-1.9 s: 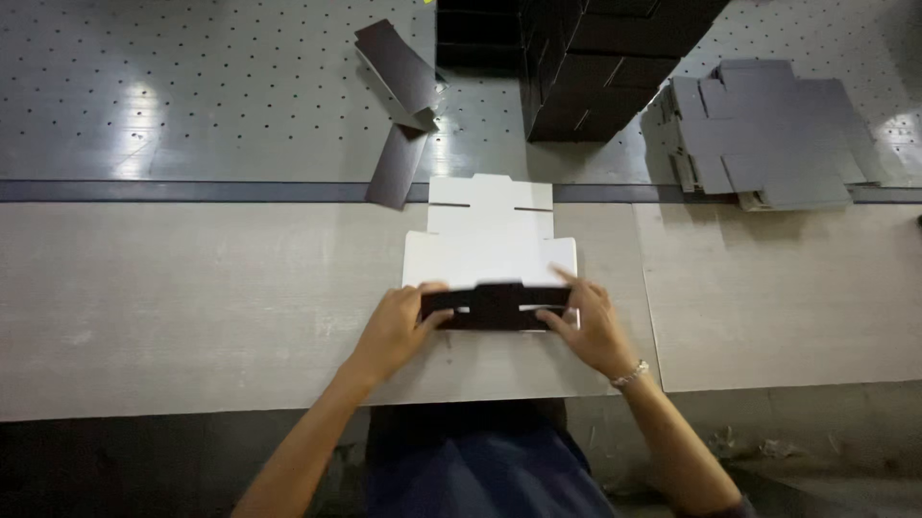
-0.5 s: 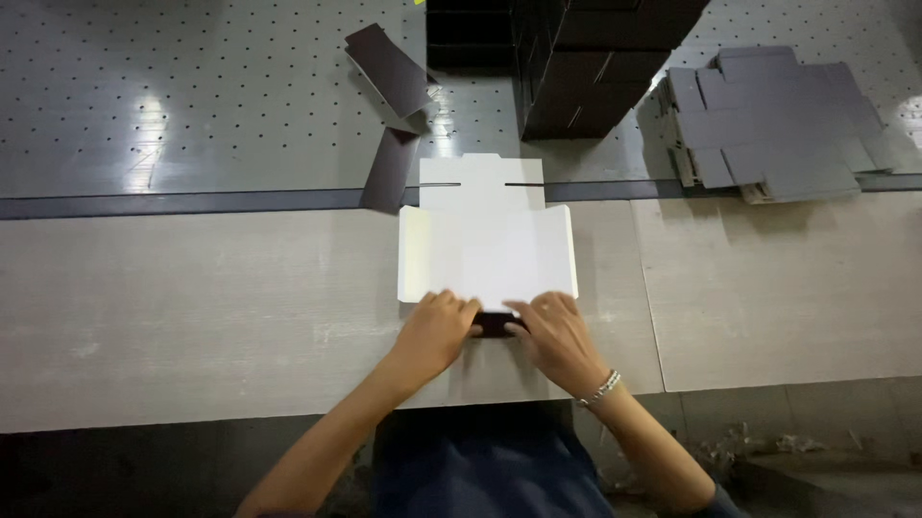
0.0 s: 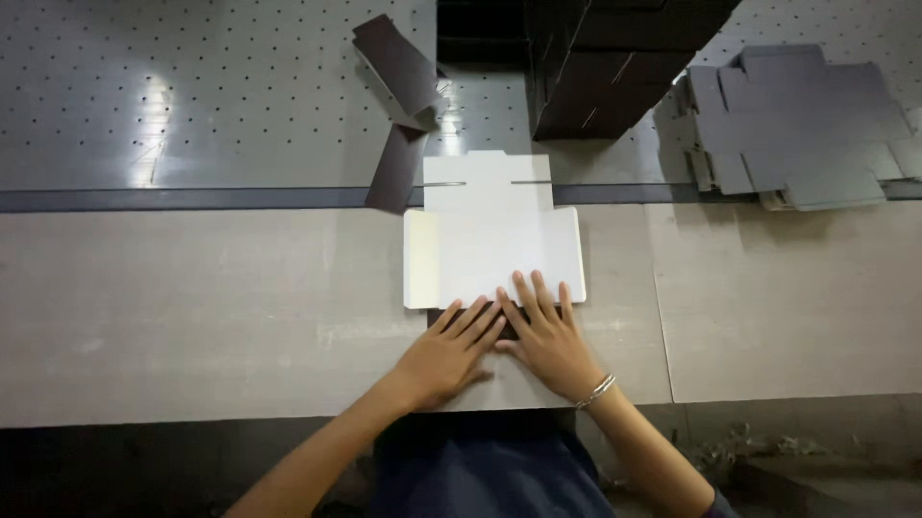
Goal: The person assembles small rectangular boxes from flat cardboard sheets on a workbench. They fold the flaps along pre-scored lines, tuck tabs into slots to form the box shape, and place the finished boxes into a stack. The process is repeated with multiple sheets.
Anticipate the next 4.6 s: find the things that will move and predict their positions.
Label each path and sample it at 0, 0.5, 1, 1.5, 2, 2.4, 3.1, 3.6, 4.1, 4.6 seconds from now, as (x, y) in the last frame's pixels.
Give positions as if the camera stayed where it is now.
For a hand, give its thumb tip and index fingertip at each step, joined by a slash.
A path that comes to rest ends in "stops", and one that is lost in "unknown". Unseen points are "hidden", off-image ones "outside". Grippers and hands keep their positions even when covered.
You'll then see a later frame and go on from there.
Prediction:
black and white cardboard box blank: (494, 256) (493, 261) (495, 263) (558, 285) (565, 284) (550, 292) (462, 269) (474, 275) stops
left hand: (497, 373)/(508, 321) (473, 305)/(487, 280) (485, 324)/(485, 314) (476, 335)/(483, 307) (494, 298)/(474, 237) (462, 265)/(446, 232) (565, 439)/(567, 400) (520, 326)/(542, 305) (516, 313)/(536, 281) (425, 242)/(415, 202)
right hand: (493, 342)/(495, 292) (499, 296)/(506, 282) (524, 341)/(522, 329) (510, 357)/(500, 309) (497, 294)/(509, 245) (503, 353)/(493, 349) (540, 309)/(533, 309) (557, 329)/(543, 303) (562, 315)/(557, 301) (544, 273)/(562, 254)

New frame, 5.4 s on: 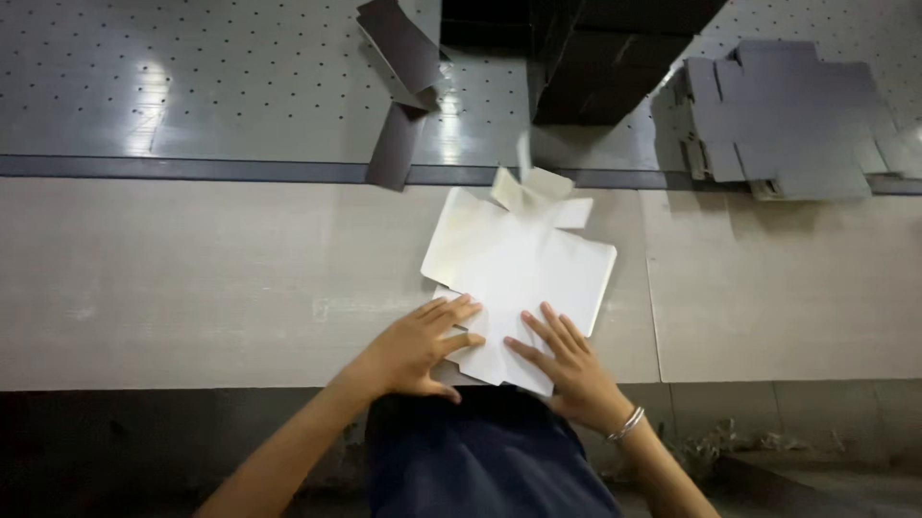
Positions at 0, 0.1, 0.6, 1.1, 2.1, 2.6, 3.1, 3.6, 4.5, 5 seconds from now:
black and white cardboard box blank: (519, 266) (515, 265) (523, 242) (523, 237) (509, 227) (506, 227) (510, 232) (542, 261) (550, 254) (517, 266)
left hand: (459, 406)/(483, 342) (449, 396)/(488, 336) (448, 317)/(489, 269) (532, 340)/(538, 270) (497, 288)/(511, 259) (503, 332)/(507, 285) (511, 278)/(523, 251) (467, 274)/(473, 278) (474, 212)/(475, 200) (453, 281)/(445, 234)
right hand: (522, 392)/(507, 341) (526, 392)/(513, 348) (560, 292)/(581, 242) (536, 277)/(534, 239) (529, 293)/(540, 273) (516, 306)/(517, 274) (518, 276)/(525, 242) (500, 337)/(490, 294) (488, 255)/(488, 227) (520, 357)/(513, 367)

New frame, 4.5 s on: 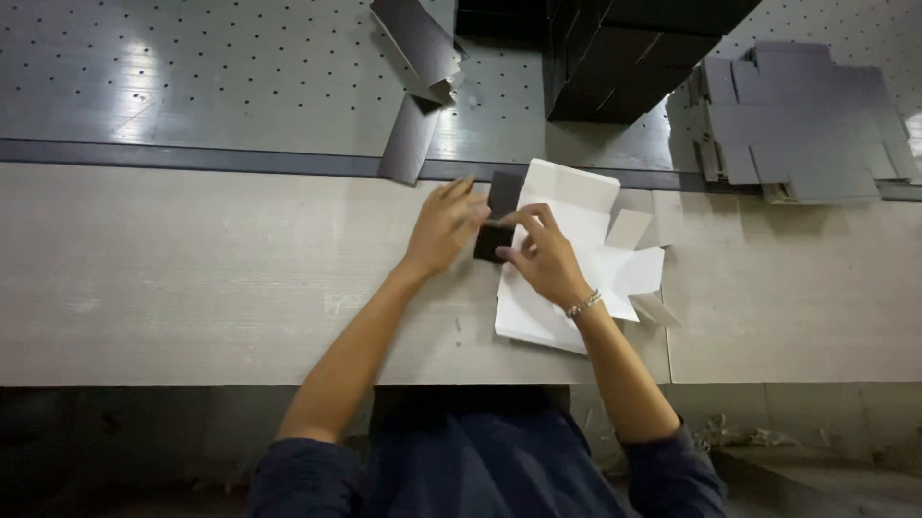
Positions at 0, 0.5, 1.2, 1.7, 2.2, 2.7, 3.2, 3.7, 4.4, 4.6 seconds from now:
black and white cardboard box blank: (565, 252) (536, 264) (516, 274) (513, 263) (521, 260) (513, 253) (513, 251) (514, 250) (520, 238) (515, 232)
left hand: (489, 207)/(489, 195) (469, 277)/(460, 229) (596, 433)/(605, 415) (554, 308)/(570, 263) (424, 310)/(428, 273) (485, 270)/(499, 264) (483, 264)/(483, 263) (482, 266)/(495, 266) (465, 296)/(497, 272) (488, 268)/(482, 257)
right hand: (501, 252)/(502, 223) (540, 357)/(533, 367) (595, 305)/(583, 281) (582, 280)/(606, 262) (585, 274)/(592, 269) (540, 272)/(534, 262) (533, 271)/(535, 270) (533, 274)/(535, 277) (560, 287)/(535, 266) (542, 262)/(545, 238)

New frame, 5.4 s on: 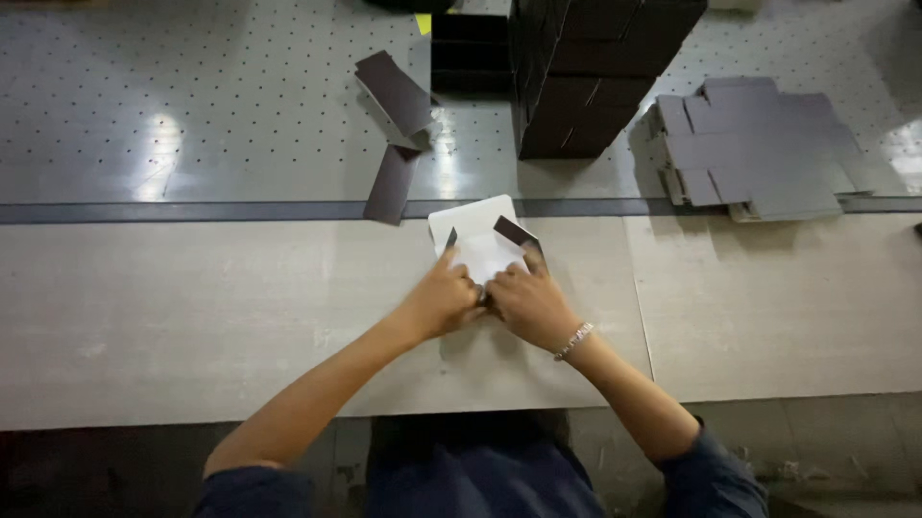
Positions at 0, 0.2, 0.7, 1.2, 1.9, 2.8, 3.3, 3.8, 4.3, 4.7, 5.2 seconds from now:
black and white cardboard box blank: (484, 259) (486, 264) (489, 265) (482, 266) (482, 257) (485, 256) (477, 279) (491, 264) (497, 263) stops
left hand: (482, 313)/(476, 294) (453, 335)/(467, 297) (475, 300)/(465, 304) (450, 300)/(441, 308) (476, 336)/(473, 304) (482, 317)/(483, 304) (469, 339)/(487, 318) (488, 322)/(490, 312) (501, 333)/(490, 305) stops
right hand: (497, 300)/(493, 290) (500, 304)/(502, 302) (496, 306)/(500, 302) (485, 310)/(485, 313) (495, 305)/(497, 302) (514, 298)/(502, 288) (508, 346)/(502, 326) (521, 305)/(509, 306) (525, 324)/(508, 316) (507, 337)/(506, 329) (513, 334)/(503, 319)

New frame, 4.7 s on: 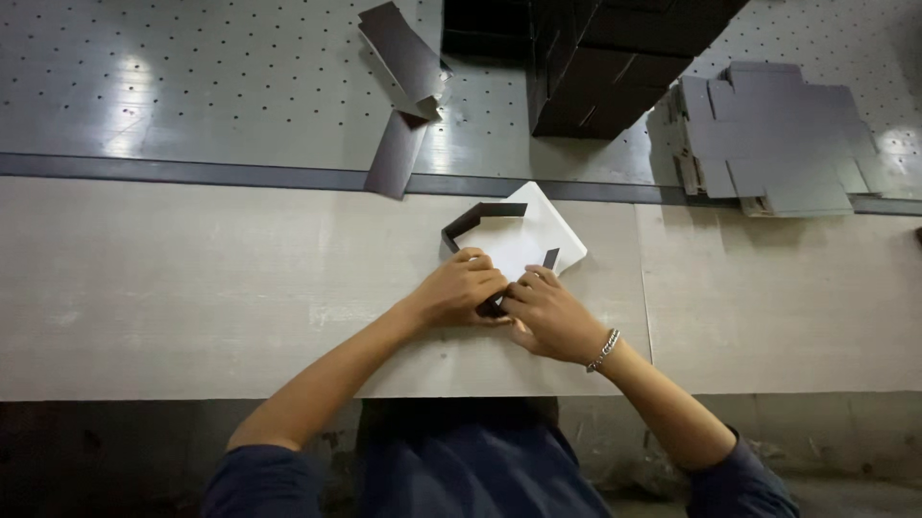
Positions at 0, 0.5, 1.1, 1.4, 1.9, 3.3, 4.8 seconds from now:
black and white cardboard box blank: (509, 249) (511, 250) (507, 285) (501, 272) (501, 267) (503, 267) (518, 234)
left hand: (511, 320)/(497, 291) (507, 320)/(499, 296) (442, 302)/(459, 288) (470, 268)/(474, 264) (474, 255)/(470, 258) (484, 257)/(480, 255) (494, 254)/(498, 219)
right hand: (511, 324)/(511, 316) (518, 321)/(509, 305) (567, 310)/(530, 292) (535, 278)/(527, 271) (523, 264)/(523, 267) (517, 268)/(516, 254) (530, 261)/(540, 241)

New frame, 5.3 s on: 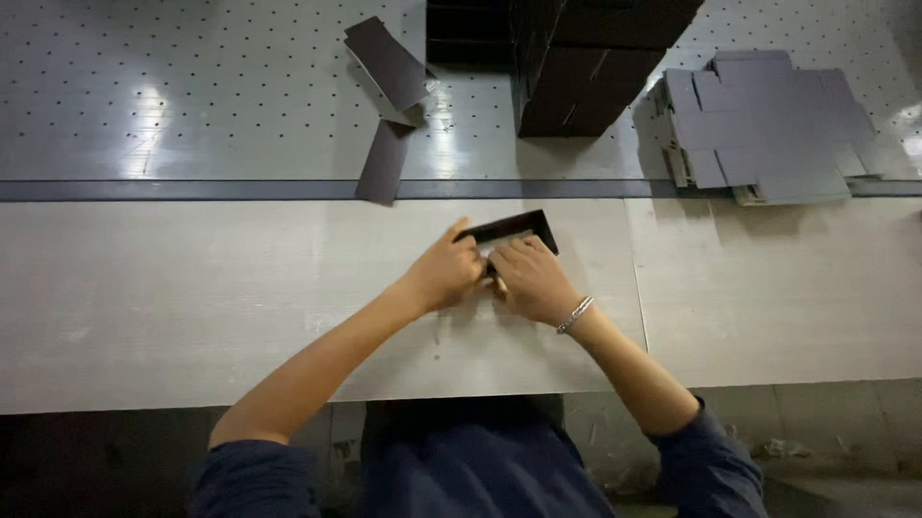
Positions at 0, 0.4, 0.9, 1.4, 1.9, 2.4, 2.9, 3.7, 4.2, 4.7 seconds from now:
black and white cardboard box blank: (507, 242) (502, 256) (502, 257) (496, 255) (466, 260) (461, 250) (462, 251) (474, 240) (468, 248) (468, 248)
dark rectangular cardboard insert: (383, 163) (383, 163) (383, 163) (383, 163) (383, 163) (383, 163) (383, 163) (385, 158) (389, 157) (451, 175)
left hand: (486, 283)/(480, 265) (464, 305)/(468, 281) (471, 329)/(473, 291) (483, 316)/(483, 285) (472, 289)/(475, 281) (477, 316)/(473, 278) (479, 309)/(465, 278) (392, 165)/(363, 127) (407, 193)/(389, 161) (411, 201)/(416, 201)
right hand: (502, 284)/(496, 267) (487, 293)/(495, 289) (498, 291)/(496, 283) (488, 302)/(493, 278) (496, 324)/(499, 302) (493, 302)/(483, 287) (492, 318)/(484, 298) (482, 292)/(488, 277) (501, 301)/(491, 253) (570, 253)/(530, 238)

